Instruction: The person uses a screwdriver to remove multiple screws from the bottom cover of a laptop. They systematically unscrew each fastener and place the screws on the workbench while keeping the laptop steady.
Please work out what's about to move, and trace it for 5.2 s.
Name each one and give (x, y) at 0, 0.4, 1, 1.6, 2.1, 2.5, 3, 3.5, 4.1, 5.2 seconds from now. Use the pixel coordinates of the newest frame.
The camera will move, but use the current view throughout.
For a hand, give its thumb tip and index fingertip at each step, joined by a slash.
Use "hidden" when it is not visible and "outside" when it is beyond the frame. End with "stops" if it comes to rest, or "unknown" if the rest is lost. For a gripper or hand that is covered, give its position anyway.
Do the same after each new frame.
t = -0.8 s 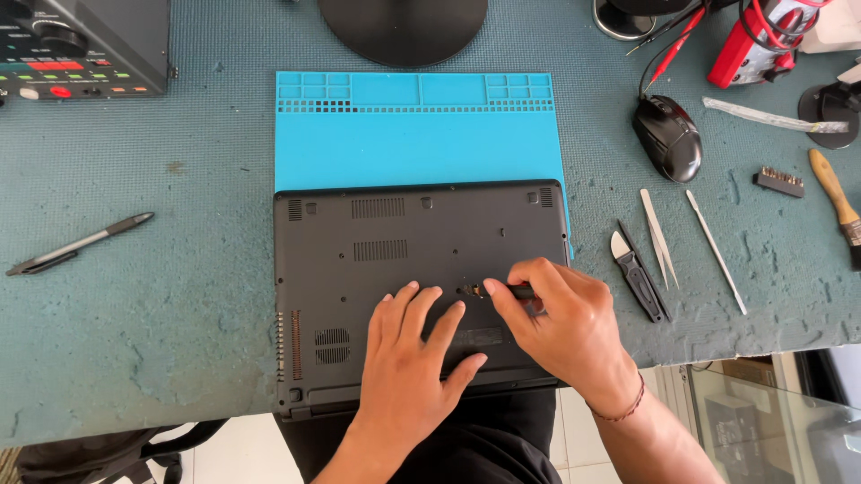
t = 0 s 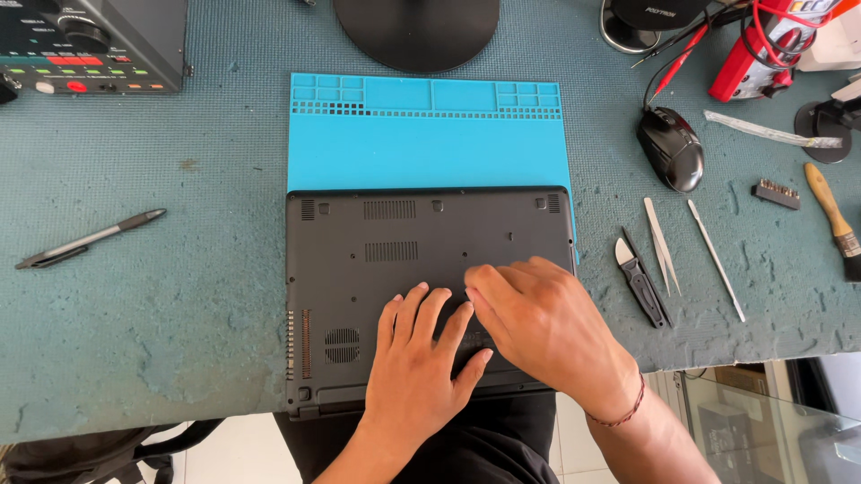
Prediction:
black and red screwdriver: (506, 289) (496, 287) (483, 291) (485, 290) (486, 288) (495, 283) (496, 285) (497, 287) (492, 291) (500, 283)
right hand: (480, 285)/(484, 293) (479, 284)/(501, 279) (497, 297)/(474, 275) (483, 281)/(501, 301) (484, 292)/(479, 273) (480, 282)/(496, 273) (487, 292)/(469, 274) (474, 288)/(483, 257) (497, 293)/(477, 271) (482, 282)/(493, 258)

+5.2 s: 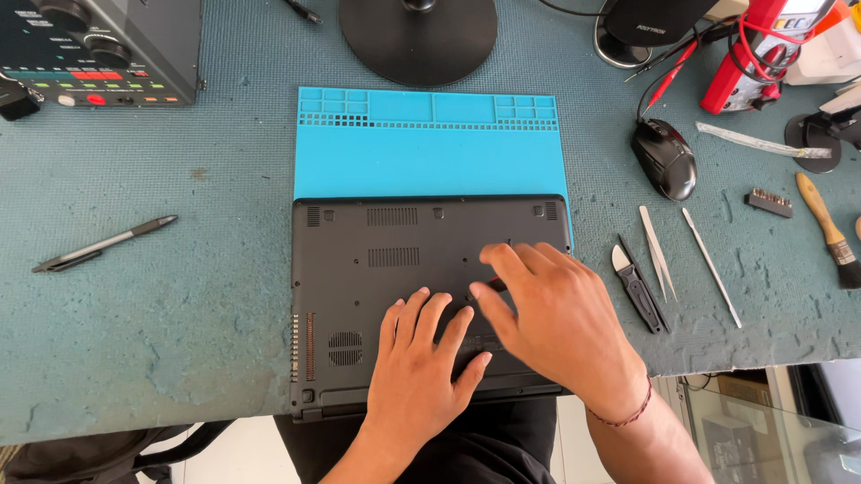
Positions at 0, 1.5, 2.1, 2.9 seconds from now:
black and red screwdriver: (498, 285) (499, 290) (525, 291) (530, 310)
tiny laptop screw: hidden hidden (472, 300) (433, 334)
left hand: (484, 351)/(464, 311) (484, 352)/(464, 312) (477, 349)/(453, 301) (428, 341)/(432, 338)
right hand: (481, 284)/(491, 262) (491, 282)/(489, 271) (531, 280)/(534, 275) (548, 286)/(553, 293)

